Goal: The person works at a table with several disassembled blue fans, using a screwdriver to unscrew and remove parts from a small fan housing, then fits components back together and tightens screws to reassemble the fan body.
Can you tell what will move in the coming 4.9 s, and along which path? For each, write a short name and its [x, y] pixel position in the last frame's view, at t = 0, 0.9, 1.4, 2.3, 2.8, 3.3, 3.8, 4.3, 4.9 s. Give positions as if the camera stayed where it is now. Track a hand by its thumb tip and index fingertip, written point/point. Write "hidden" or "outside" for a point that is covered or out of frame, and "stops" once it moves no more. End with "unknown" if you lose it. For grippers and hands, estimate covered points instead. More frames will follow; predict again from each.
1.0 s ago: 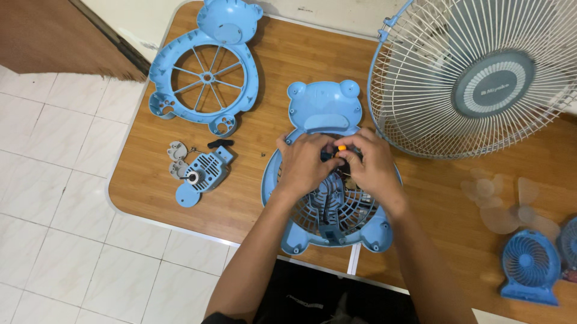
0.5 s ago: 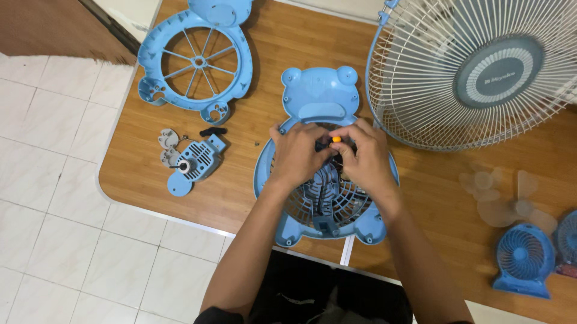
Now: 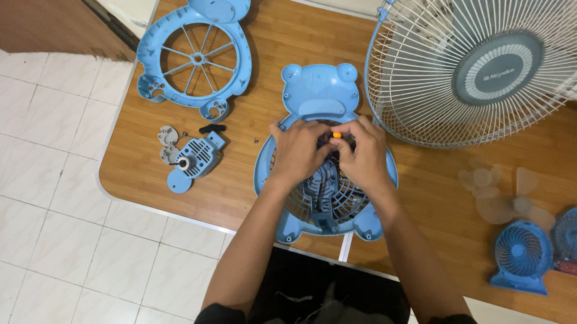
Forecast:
black and orange screwdriver: [336, 137] [335, 139] [337, 139] [338, 124] [325, 125] [317, 121] [334, 143] [324, 146] [288, 135]
blue bear-shaped fan housing with grille: [325, 167] [325, 165] [326, 165] [333, 159] [331, 159] [329, 161] [330, 167] stops
small fan motor with copper coil: [339, 158] hidden hidden [351, 159] [349, 161] [352, 163] [352, 160] [348, 158] [331, 151]
left hand: [335, 145]/[330, 139] [336, 145]/[325, 142] [334, 145]/[328, 138] [336, 138]/[340, 116] [324, 139]/[326, 117] [317, 135]/[320, 119] [352, 161]/[344, 140] [352, 162]/[336, 141] [317, 136]/[313, 140]
right hand: [333, 139]/[336, 131] [334, 141]/[335, 133] [333, 143]/[336, 134] [369, 181]/[348, 140] [364, 176]/[343, 150] [355, 183]/[348, 146] [350, 180]/[351, 138] [343, 179]/[348, 131] [353, 138]/[346, 124]

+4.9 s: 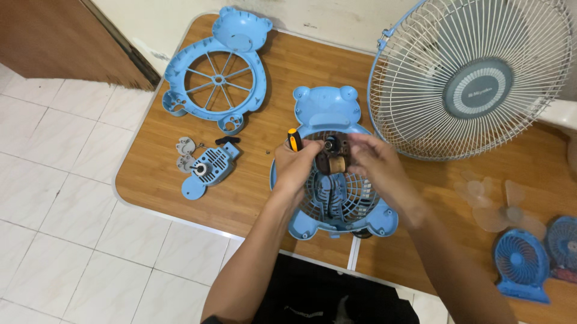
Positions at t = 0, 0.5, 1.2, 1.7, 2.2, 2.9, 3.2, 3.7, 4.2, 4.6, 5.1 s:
black and orange screwdriver: [295, 141] [300, 141] [325, 152] [328, 165] [326, 166] [324, 169] hidden hidden hidden hidden hidden
small fan motor with copper coil: [334, 156] [337, 160] [338, 167] [330, 176] [331, 176] [330, 179] stops
left hand: [321, 143]/[317, 147] [324, 147]/[324, 149] [325, 189]/[327, 144] [320, 193]/[320, 160] [319, 195]/[316, 162] [318, 195]/[316, 166] [316, 196]/[315, 167] [316, 196]/[315, 165] [317, 195]/[316, 168] stops
right hand: [352, 145]/[346, 134] [351, 145]/[342, 147] [348, 151]/[339, 146] [339, 161]/[332, 159] [336, 191]/[325, 158] [336, 198]/[332, 163] [337, 199]/[332, 163] [335, 203]/[333, 163] [334, 202]/[333, 164] [333, 204]/[332, 167] [336, 200]/[336, 167]

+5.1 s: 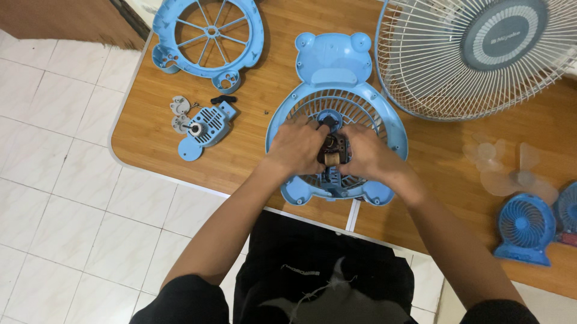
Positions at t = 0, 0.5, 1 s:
left hand: [320, 168]/[320, 137] [322, 172]/[318, 139] [286, 135]/[283, 119]
right hand: [340, 169]/[341, 133] [338, 166]/[343, 137] [383, 136]/[381, 110]

